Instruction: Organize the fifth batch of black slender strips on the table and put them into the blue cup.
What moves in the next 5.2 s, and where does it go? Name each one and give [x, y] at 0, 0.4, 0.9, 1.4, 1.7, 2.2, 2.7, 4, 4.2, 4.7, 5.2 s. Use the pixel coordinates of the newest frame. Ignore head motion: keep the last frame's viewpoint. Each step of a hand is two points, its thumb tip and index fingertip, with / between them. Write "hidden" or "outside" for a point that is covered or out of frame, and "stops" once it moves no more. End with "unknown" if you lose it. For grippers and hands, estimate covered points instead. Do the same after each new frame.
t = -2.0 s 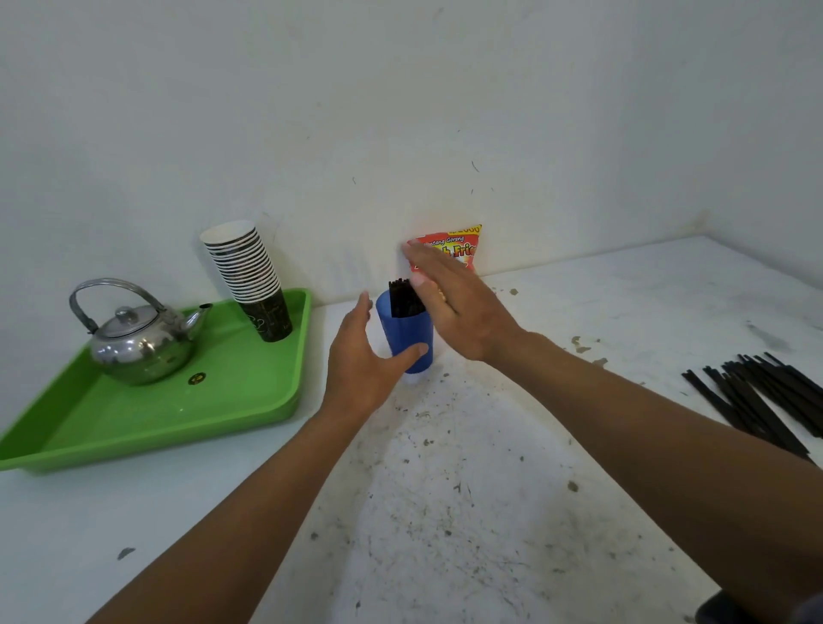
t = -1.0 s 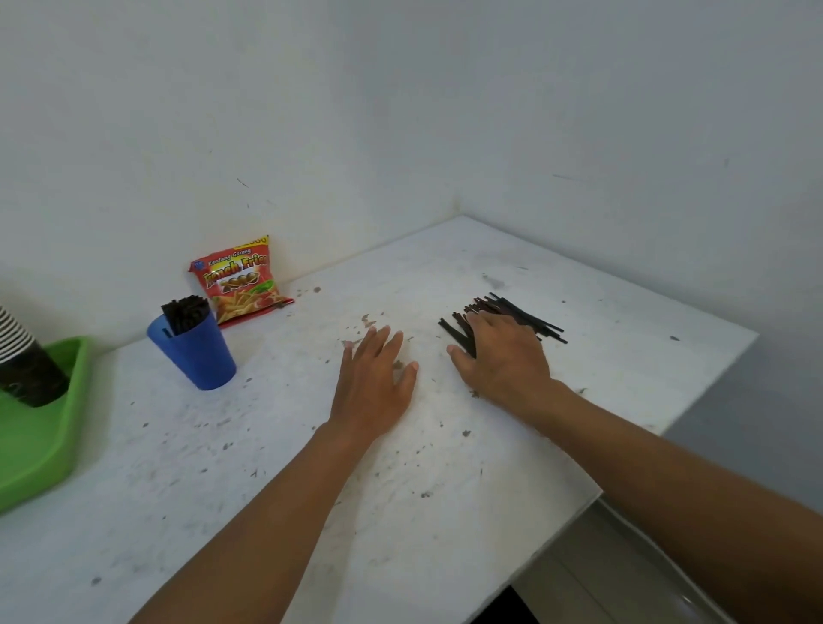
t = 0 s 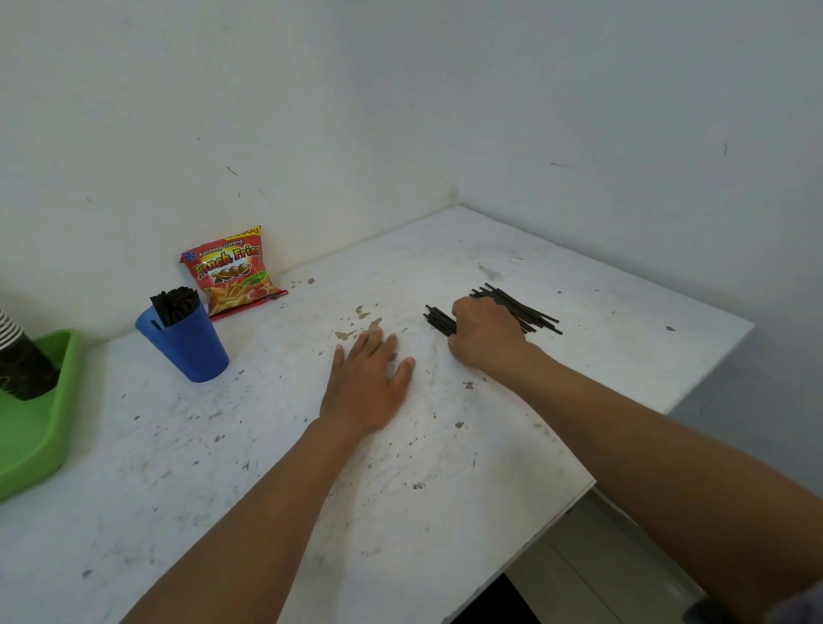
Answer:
bundle of black slender strips: [446, 324] [468, 342] [471, 339] [466, 325] [428, 282] [366, 315] [344, 338] [228, 278] [186, 262] [168, 266] [176, 276]
left hand: [407, 356]/[392, 332] [408, 356]/[392, 330] [411, 358]/[393, 329] [413, 360]/[394, 327] [378, 340]/[383, 332] [347, 369]/[390, 371] [315, 386]/[361, 387] [199, 354]/[140, 363] [207, 346]/[146, 326] [211, 339]/[175, 321] [210, 339]/[173, 319]
right hand: [464, 334]/[467, 333] [454, 336]/[456, 332] [461, 335]/[467, 330] [447, 317]/[446, 327] [398, 247]/[399, 280] [331, 273]/[335, 282] [297, 293]/[326, 334] [223, 229]/[211, 260] [186, 213]/[171, 243] [155, 219]/[141, 253] [149, 242]/[147, 283]

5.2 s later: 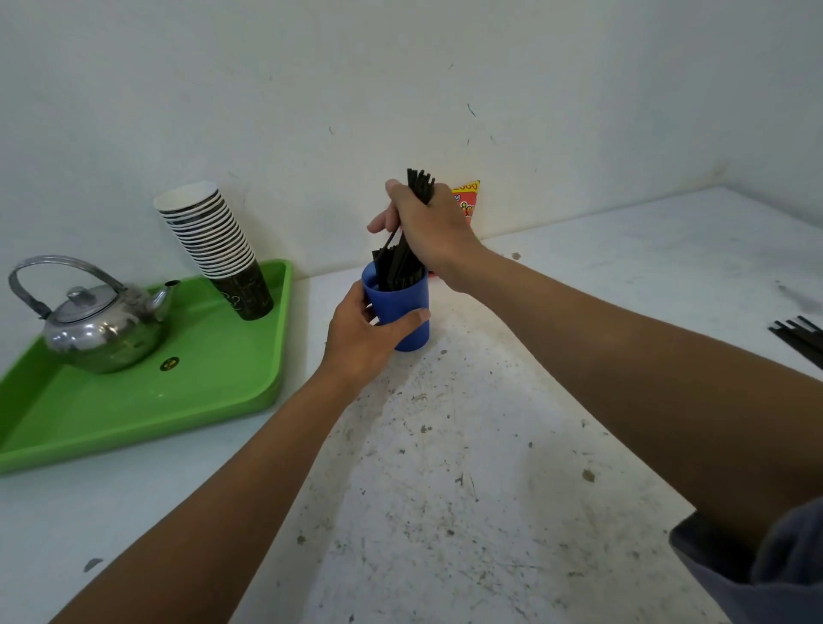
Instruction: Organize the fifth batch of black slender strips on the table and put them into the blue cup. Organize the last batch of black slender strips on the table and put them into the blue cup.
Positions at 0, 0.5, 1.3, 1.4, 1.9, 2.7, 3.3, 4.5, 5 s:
bundle of black slender strips: [410, 232] [396, 257] [390, 259] [388, 268] [390, 264] hidden hidden hidden hidden
bundle of black slender strips: [802, 340] [802, 340] [802, 340] [802, 340] [802, 340] [802, 340] [787, 352] [749, 329] [780, 305]
left hand: [423, 309]/[384, 275] [423, 307]/[387, 275] [426, 308]/[391, 276] [426, 308]/[393, 277] [421, 307]/[351, 252] [722, 334]/[681, 271] [775, 391]/[708, 330] [781, 396]/[708, 335] [720, 354]/[711, 343]
right hand: [391, 187]/[386, 236] [357, 227]/[365, 221] [390, 214]/[395, 185] [382, 229]/[375, 209] [407, 228]/[389, 194] [797, 327]/outside outside [816, 360]/[808, 363] [786, 266]/[763, 308]

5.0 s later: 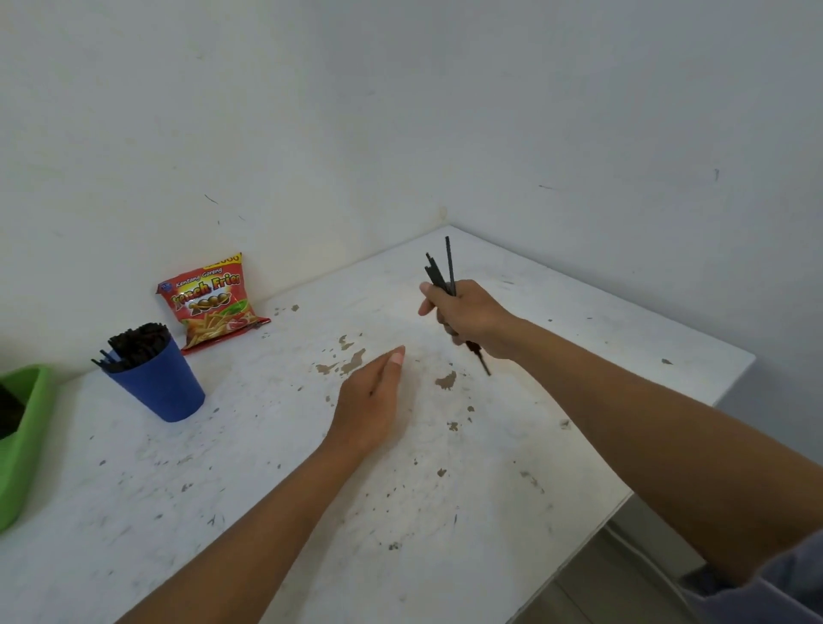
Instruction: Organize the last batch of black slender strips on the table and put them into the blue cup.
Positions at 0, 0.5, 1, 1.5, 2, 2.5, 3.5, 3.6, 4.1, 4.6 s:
blue plastic cup: [162, 382] [162, 382] [162, 382] [162, 382] [162, 382] [162, 382] [159, 388] [156, 389] [150, 398] [152, 402]
bundle of black slender strips: [455, 306] [357, 319] [344, 360] [315, 376] [296, 382] [254, 370] [138, 329] [143, 333] [114, 368] hidden
left hand: [396, 353]/[405, 345] [345, 411]/[392, 420] [327, 423]/[370, 428] [300, 432]/[347, 437] [280, 435]/[328, 438] [223, 433]/[260, 436] [186, 379]/[143, 363] [186, 378]/[141, 363] [192, 387]/[147, 376] [96, 372]/[69, 335]
right hand: [425, 284]/[423, 314] [314, 285]/[336, 325] [289, 312]/[307, 345] [265, 343]/[246, 342] [243, 333]/[236, 344] [216, 323]/[210, 350] [94, 310]/[92, 331] [98, 331]/[112, 309] [104, 355]/[102, 345] [147, 352]/[144, 320]

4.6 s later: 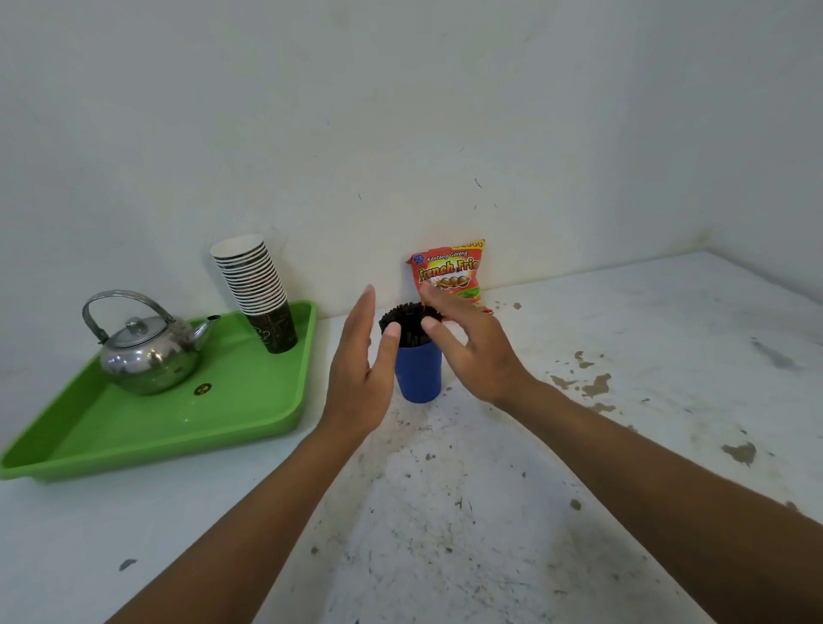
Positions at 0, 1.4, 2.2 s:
blue plastic cup: [417, 367] [417, 363] [369, 297]
left hand: [391, 327]/[371, 287] [387, 346]/[400, 325] [345, 284]/[350, 281]
right hand: [426, 320]/[424, 289] [416, 371]/[431, 326] [368, 301]/[380, 274]

